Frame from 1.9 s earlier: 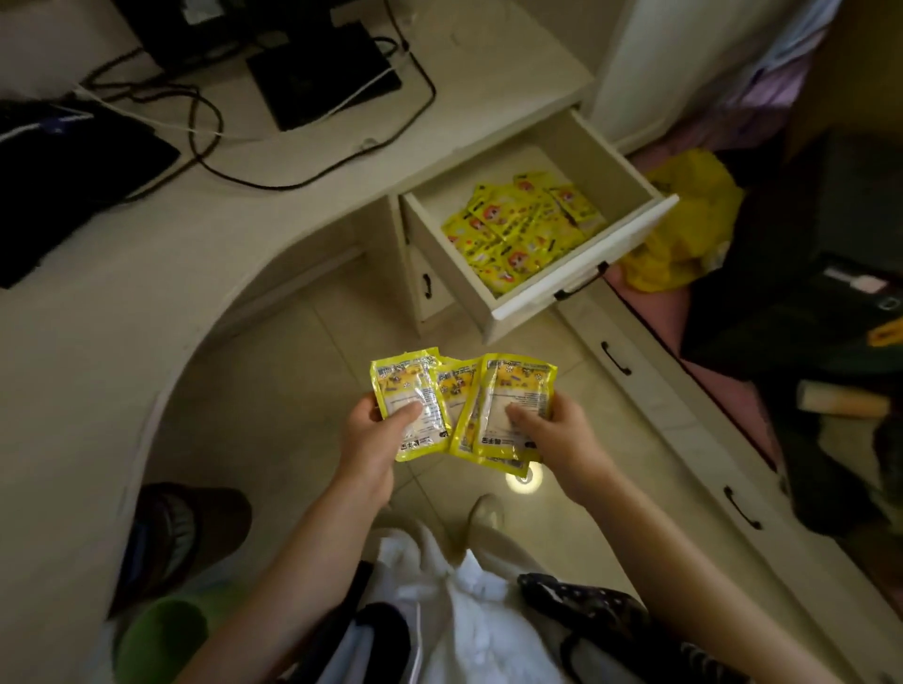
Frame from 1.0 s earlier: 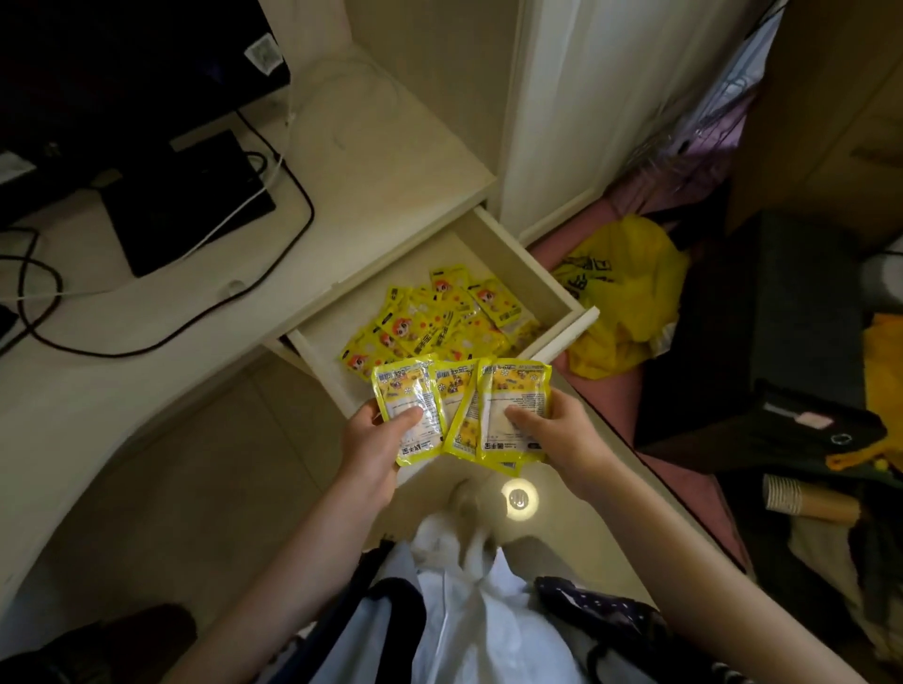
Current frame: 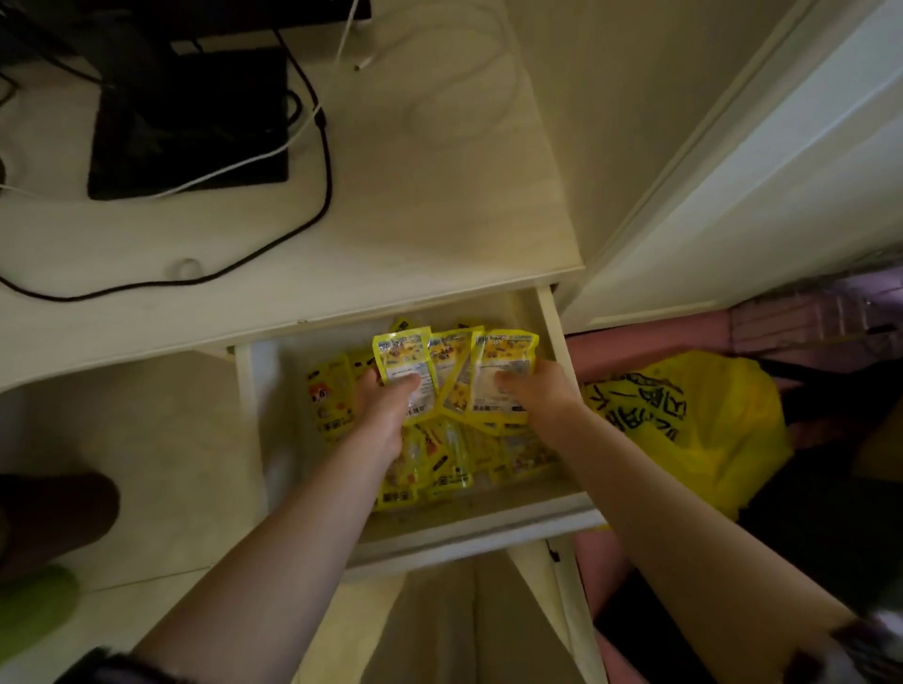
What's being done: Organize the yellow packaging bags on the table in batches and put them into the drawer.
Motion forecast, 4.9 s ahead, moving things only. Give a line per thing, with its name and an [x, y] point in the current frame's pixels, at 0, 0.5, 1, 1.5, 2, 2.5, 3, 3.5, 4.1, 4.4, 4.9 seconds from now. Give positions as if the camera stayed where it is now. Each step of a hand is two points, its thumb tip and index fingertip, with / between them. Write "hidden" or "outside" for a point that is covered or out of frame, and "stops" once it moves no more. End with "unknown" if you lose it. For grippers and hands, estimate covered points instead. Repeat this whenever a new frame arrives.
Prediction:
bunch of yellow packets: [454, 375] [450, 338] [454, 327] [454, 327] [454, 327] [454, 327] hidden hidden hidden hidden hidden
left hand: [423, 372]/[393, 365] [408, 346]/[398, 332] [342, 418]/[340, 398] [282, 593]/[273, 558] outside outside outside outside outside outside outside
right hand: [495, 377]/[499, 374] [501, 352]/[501, 350] [512, 413]/[504, 422] [390, 516]/[383, 481] outside/[134, 654] outside outside outside outside outside outside

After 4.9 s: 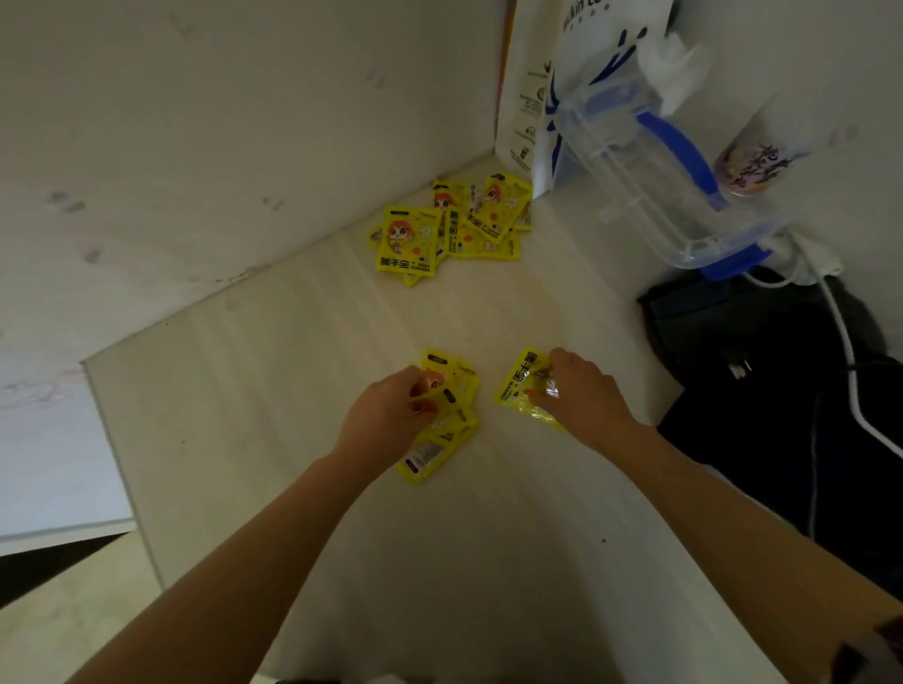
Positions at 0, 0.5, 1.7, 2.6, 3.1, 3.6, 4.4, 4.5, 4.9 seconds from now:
stack of yellow packets: [437, 412] [420, 449] [424, 397] [411, 235] [407, 243] [417, 233] [425, 340] [421, 369] [389, 394]
stack of yellow packets: [533, 388] [439, 385] [513, 352] [501, 205] [487, 195] [484, 179] [481, 303] [488, 331] [531, 388]
small bunch of yellow packets: [484, 241] [484, 241] [484, 241] [484, 241] [484, 241] [482, 236] [484, 360] [481, 391] [473, 410]
left hand: [429, 407]/[420, 398] [402, 452]/[399, 439] [418, 386]/[403, 389] [408, 220]/[396, 220] [405, 233]/[394, 225] [412, 216]/[402, 210] [424, 323]/[414, 319] [418, 354]/[408, 349] [388, 390]/[377, 382]
right hand: [528, 394]/[548, 372] [443, 383]/[436, 359] [509, 354]/[518, 338] [499, 203]/[507, 202] [483, 199]/[502, 195] [484, 185]/[494, 181] [474, 291]/[485, 284] [482, 328]/[495, 314] [520, 397]/[525, 378]

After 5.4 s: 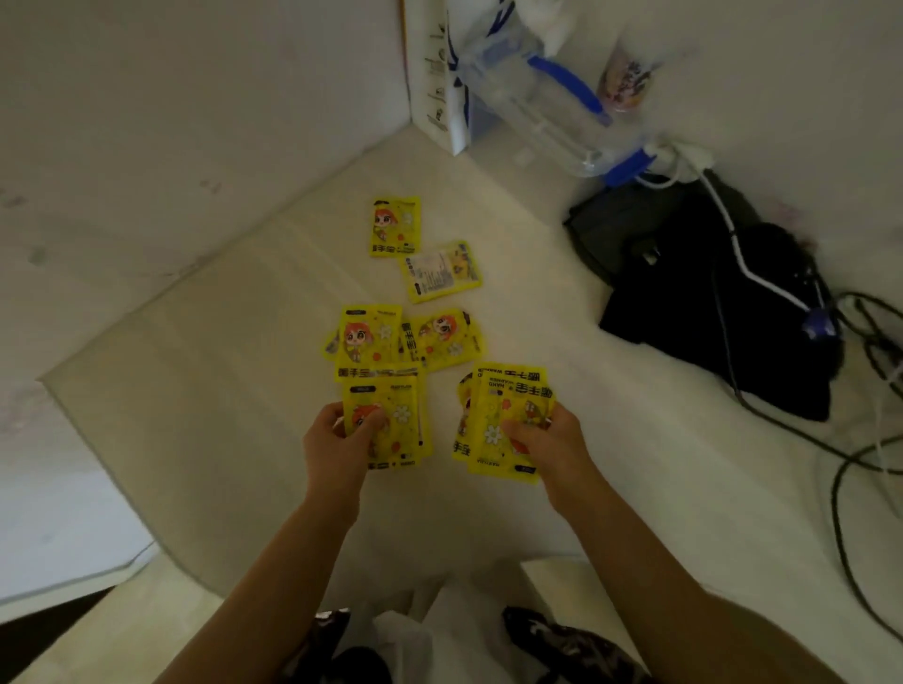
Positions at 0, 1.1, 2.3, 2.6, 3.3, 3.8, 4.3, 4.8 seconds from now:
stack of yellow packets: [384, 417] outside outside outside outside outside stops
stack of yellow packets: [504, 420] outside outside outside outside outside stops
left hand: [383, 413]/[372, 407] outside outside outside outside outside outside outside
right hand: [501, 427]/[507, 402] outside outside outside outside outside outside outside

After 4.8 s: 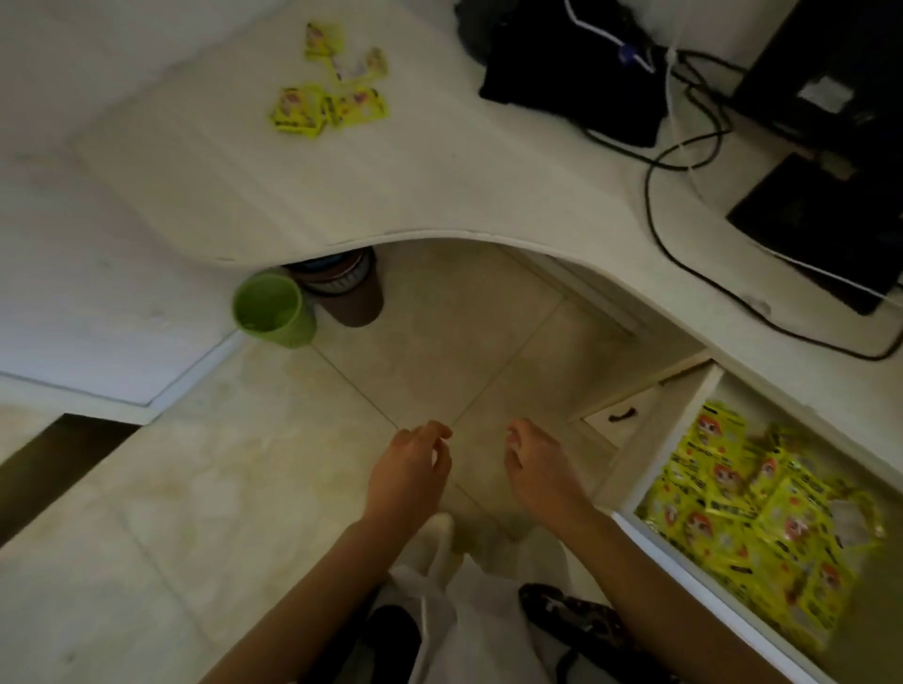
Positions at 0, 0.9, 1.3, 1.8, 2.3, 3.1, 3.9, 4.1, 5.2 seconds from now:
small bunch of yellow packets: [301, 110] [301, 110] [301, 110] [270, 36] [266, 50] [290, 42] [254, 16] outside outside
small bunch of yellow packets: [358, 107] [358, 107] [358, 107] [351, 109] [370, 119] [353, 76] [373, 71] [362, 36] [347, 35]
left hand: [443, 438]/[450, 425] [307, 217]/[310, 216] [299, 153]/[303, 154] [299, 91]/[279, 95] [284, 118]/[268, 117] [310, 110]/[317, 85] [283, 86]/[264, 92] [273, 35]/[264, 36] [301, 38]/[292, 41]
right hand: [508, 440]/[505, 421] [385, 194]/[382, 185] [365, 120]/[367, 116] [353, 94]/[351, 81] [368, 103]/[367, 90] [355, 51]/[357, 44] [365, 57]/[373, 53] [351, 24]/[355, 21] [329, 19]/[332, 22]

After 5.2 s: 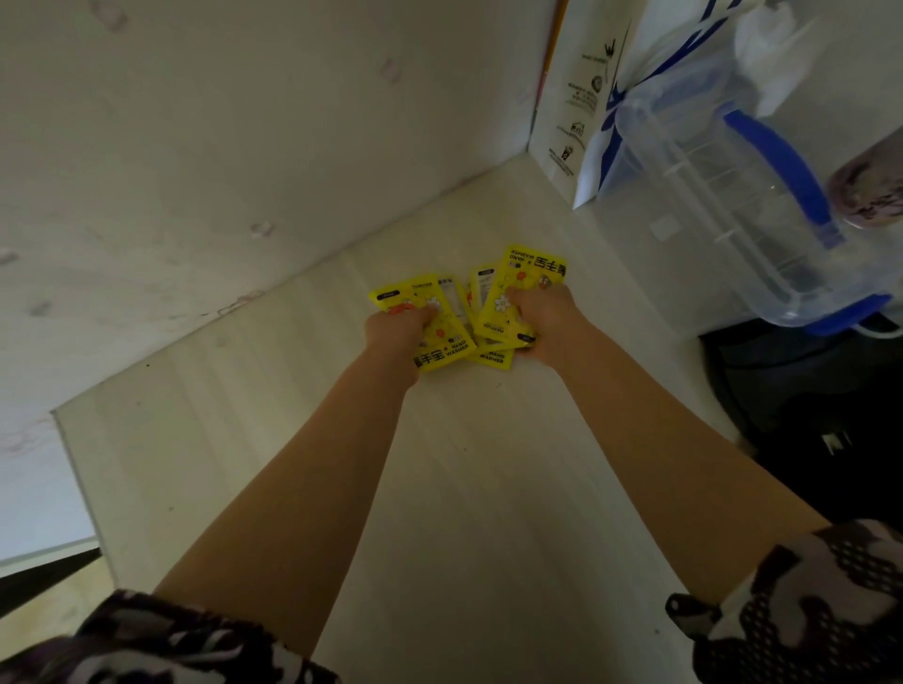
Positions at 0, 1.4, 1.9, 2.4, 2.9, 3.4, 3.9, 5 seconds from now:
small bunch of yellow packets: [426, 322] [335, 669] outside outside outside outside outside outside
small bunch of yellow packets: [516, 302] outside outside outside outside outside outside outside
yellow packet: [491, 327] outside outside outside outside outside outside hidden
left hand: [444, 307]/[428, 306] [362, 649]/[360, 629] outside outside outside outside outside outside
right hand: [499, 296]/[500, 290] outside/[542, 668] outside outside outside outside outside outside

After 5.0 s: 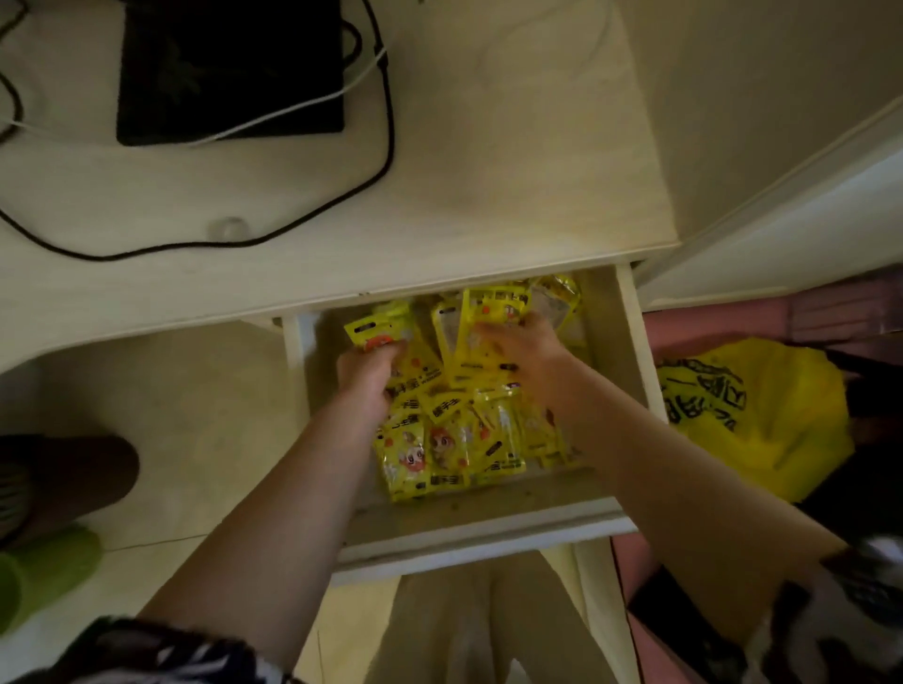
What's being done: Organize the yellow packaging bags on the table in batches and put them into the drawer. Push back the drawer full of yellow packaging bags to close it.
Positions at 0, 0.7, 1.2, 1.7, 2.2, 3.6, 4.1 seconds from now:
white desk drawer: [477, 416] [477, 416] [477, 416] [477, 416] [477, 416] [458, 316] [455, 299]
small bunch of yellow packets: [394, 347] [389, 320] [389, 320] [389, 320] [389, 320] hidden hidden
left hand: [412, 340]/[394, 343] [384, 378]/[374, 359] [411, 512]/[420, 509] [421, 586]/[417, 576] [420, 547]/[420, 539] [384, 331]/[385, 329] [383, 316]/[388, 303]
right hand: [470, 328]/[489, 323] [539, 352]/[536, 354] [586, 486]/[575, 461] [639, 554]/[633, 560] [646, 514]/[639, 497] [575, 300]/[576, 297] [565, 287]/[566, 267]

